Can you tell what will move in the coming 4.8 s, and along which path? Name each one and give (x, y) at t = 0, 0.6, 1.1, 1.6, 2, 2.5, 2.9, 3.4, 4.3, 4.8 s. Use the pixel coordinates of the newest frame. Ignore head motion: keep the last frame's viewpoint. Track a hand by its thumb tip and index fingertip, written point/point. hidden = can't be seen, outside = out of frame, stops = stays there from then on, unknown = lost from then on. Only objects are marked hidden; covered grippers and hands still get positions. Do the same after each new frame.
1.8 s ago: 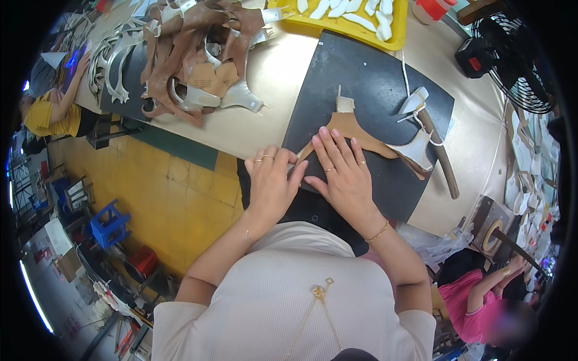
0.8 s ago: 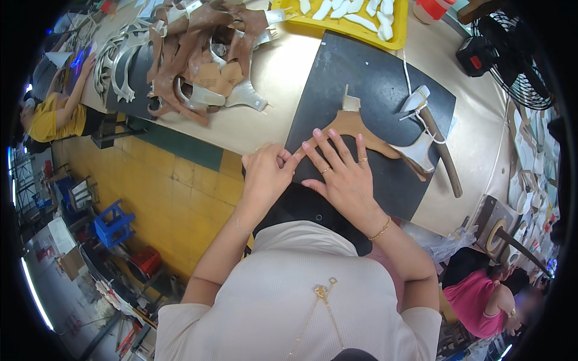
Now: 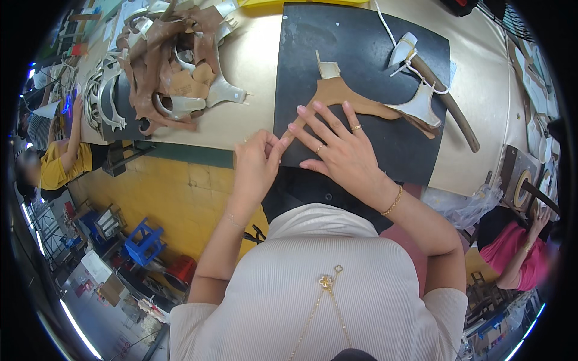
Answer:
tan and silver leather sandal upper: (368, 106) (369, 107) (355, 108) (351, 116) (352, 121) (349, 119) (349, 120) (347, 119) (343, 127) (341, 136)
left hand: (286, 140)/(275, 148) (280, 144)/(267, 148) (342, 151)/(347, 127) (347, 149)/(363, 128) (381, 152)/(395, 145) (377, 154)/(380, 149) (380, 164)/(377, 157) (382, 137)/(382, 133) (337, 162)/(353, 137) (344, 177)/(352, 145)
right hand: (303, 167)/(292, 127) (306, 161)/(293, 126) (385, 135)/(398, 111) (393, 138)/(397, 140) (415, 140)/(411, 130) (405, 155)/(400, 136) (393, 168)/(393, 151) (393, 177)/(392, 170) (379, 148)/(377, 137) (361, 150)/(368, 150)

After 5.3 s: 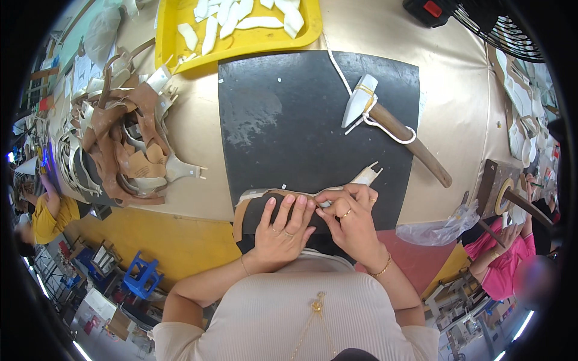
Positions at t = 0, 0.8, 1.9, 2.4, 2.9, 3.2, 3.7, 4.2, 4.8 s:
tan and silver leather sandal upper: (300, 196) (299, 185) (305, 180) (309, 179) (307, 182) (306, 182) stops
left hand: (309, 228)/(311, 201) (309, 219)/(311, 192) (317, 215)/(318, 191) (327, 210)/(331, 184) (324, 212)/(330, 184) (323, 213)/(329, 184) (323, 214)/(329, 185) (323, 215)/(328, 188) (319, 219)/(328, 194)
right hand: (320, 211)/(329, 214) (324, 198)/(331, 199) (333, 188)/(344, 187) (352, 190)/(354, 179) (354, 201)/(362, 190) (357, 207)/(364, 199) (335, 205)/(345, 205) (339, 193)/(349, 198) (339, 189)/(349, 188)

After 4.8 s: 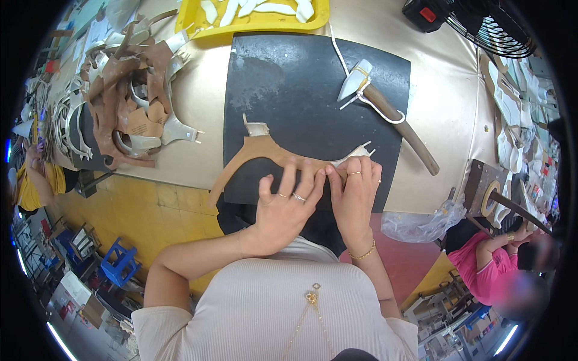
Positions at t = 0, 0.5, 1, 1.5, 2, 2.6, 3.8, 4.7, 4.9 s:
left hand: (308, 197)/(319, 171) (313, 196)/(322, 168) (316, 186)/(328, 161) (313, 188)/(325, 167) (319, 171)/(329, 165) (327, 168)/(322, 159) (329, 165)/(325, 158) (314, 197)/(335, 175) (313, 197)/(336, 175)
right hand: (329, 168)/(340, 168) (334, 168)/(342, 169) (347, 165)/(354, 163) (333, 177)/(341, 169) (336, 184)/(346, 172) (339, 177)/(348, 176) (340, 174)/(353, 170) (348, 182)/(358, 185) (350, 181)/(357, 185)

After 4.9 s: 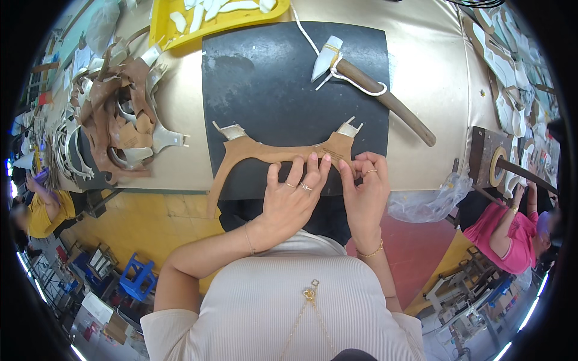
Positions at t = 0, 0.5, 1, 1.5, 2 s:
left hand: (308, 186)/(326, 159) (316, 184)/(331, 155) (319, 184)/(333, 154) (328, 188)/(347, 159) (327, 190)/(346, 161)
right hand: (342, 164)/(351, 167) (342, 179)/(351, 174) (347, 174)/(354, 177) (361, 171)/(372, 164) (365, 169)/(370, 161)

